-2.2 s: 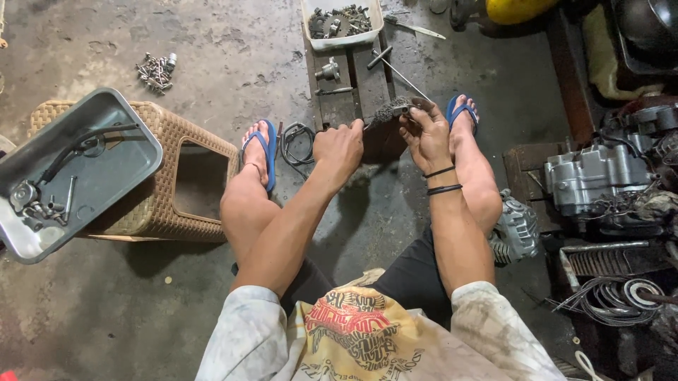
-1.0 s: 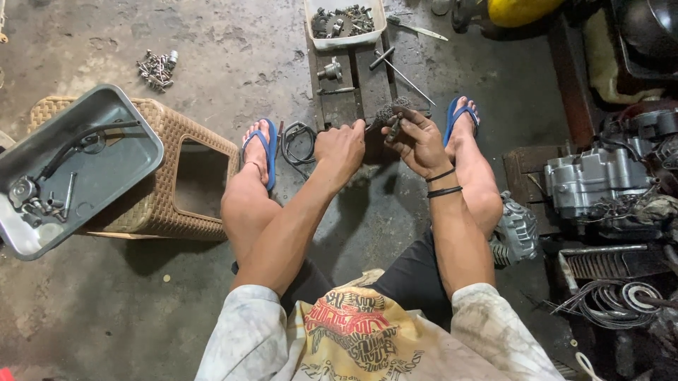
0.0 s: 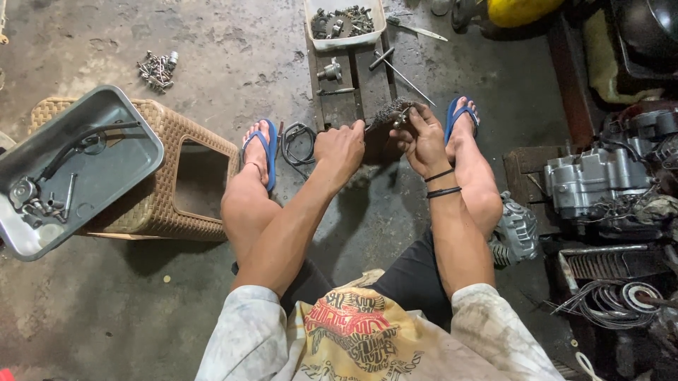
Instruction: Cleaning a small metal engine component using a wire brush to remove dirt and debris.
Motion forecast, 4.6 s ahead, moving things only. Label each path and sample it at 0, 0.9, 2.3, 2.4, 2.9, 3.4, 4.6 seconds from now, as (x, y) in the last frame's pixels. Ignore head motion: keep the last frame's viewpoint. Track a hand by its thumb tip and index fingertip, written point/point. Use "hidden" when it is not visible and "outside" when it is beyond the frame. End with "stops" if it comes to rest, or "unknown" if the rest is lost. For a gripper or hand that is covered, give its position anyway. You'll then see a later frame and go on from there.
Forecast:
small metal engine part (rocker arm): (402, 119) (421, 122) (421, 118) (422, 120) (417, 126) (411, 127) (414, 131)
right hand: (416, 113)/(413, 107) (435, 104)/(423, 107) (431, 110)/(431, 97) (431, 111)/(430, 97) (426, 117)/(425, 101) (421, 120)/(419, 106) (441, 109)/(420, 100)

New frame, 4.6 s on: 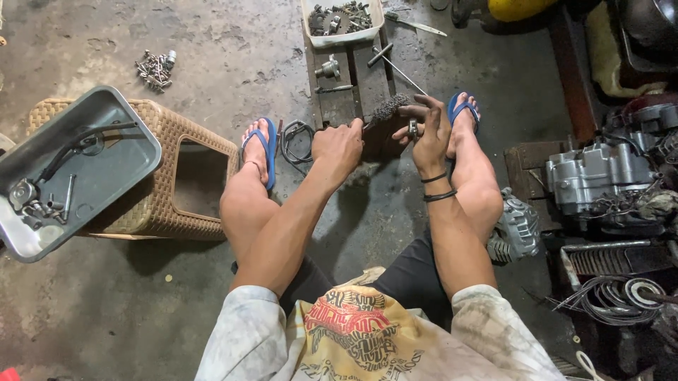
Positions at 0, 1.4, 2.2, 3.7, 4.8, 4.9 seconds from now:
small metal engine part (rocker arm): (413, 128) (425, 123) (424, 111) (412, 105) (407, 103) (402, 102)
right hand: (441, 106)/(419, 97) (424, 126)/(437, 102) (432, 102)/(434, 109) (403, 111)/(409, 97) (404, 106)/(405, 100) (401, 106)/(402, 99)

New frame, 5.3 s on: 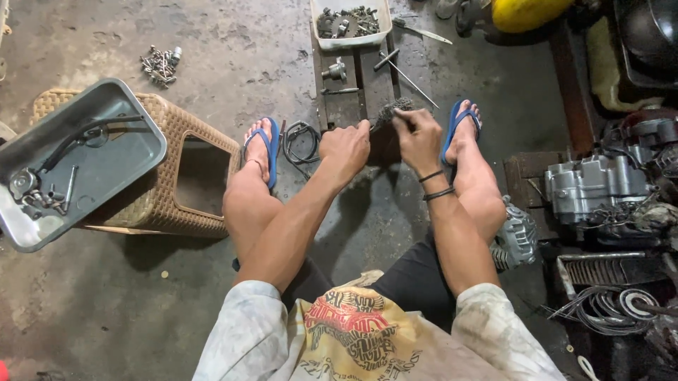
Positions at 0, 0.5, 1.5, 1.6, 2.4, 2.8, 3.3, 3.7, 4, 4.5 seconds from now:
small metal engine part (rocker arm): (395, 113) (402, 108) (398, 116) (416, 106) (402, 115) (417, 107) (390, 118) (411, 106) (423, 108) (399, 115)
right hand: (393, 120)/(395, 113) (399, 113)/(401, 109) (396, 123)/(397, 118) (414, 112)/(415, 107) (398, 121)/(400, 117) (414, 111)/(416, 107) (389, 126)/(391, 121) (407, 114)/(409, 111) (418, 111)/(420, 108) (397, 121)/(397, 117)

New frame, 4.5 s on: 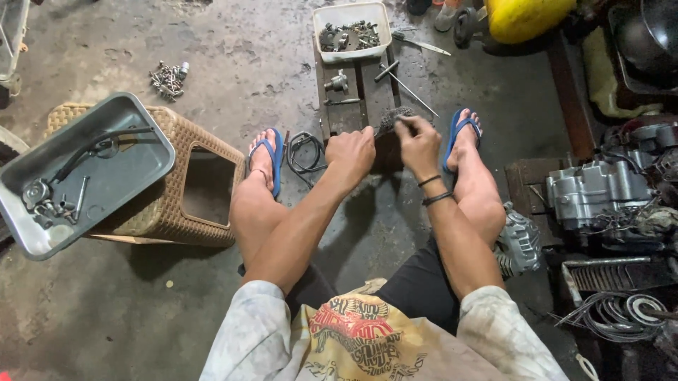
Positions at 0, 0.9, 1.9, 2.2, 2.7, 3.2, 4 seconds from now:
small metal engine part (rocker arm): (400, 120) (427, 109) (405, 125) (405, 127) (406, 128) (411, 127) (419, 128)
right hand: (399, 125)/(399, 121) (422, 112)/(423, 108) (414, 121)/(410, 121) (415, 124)/(409, 123) (415, 124)/(411, 120) (421, 123)/(417, 115) (427, 121)/(421, 112)

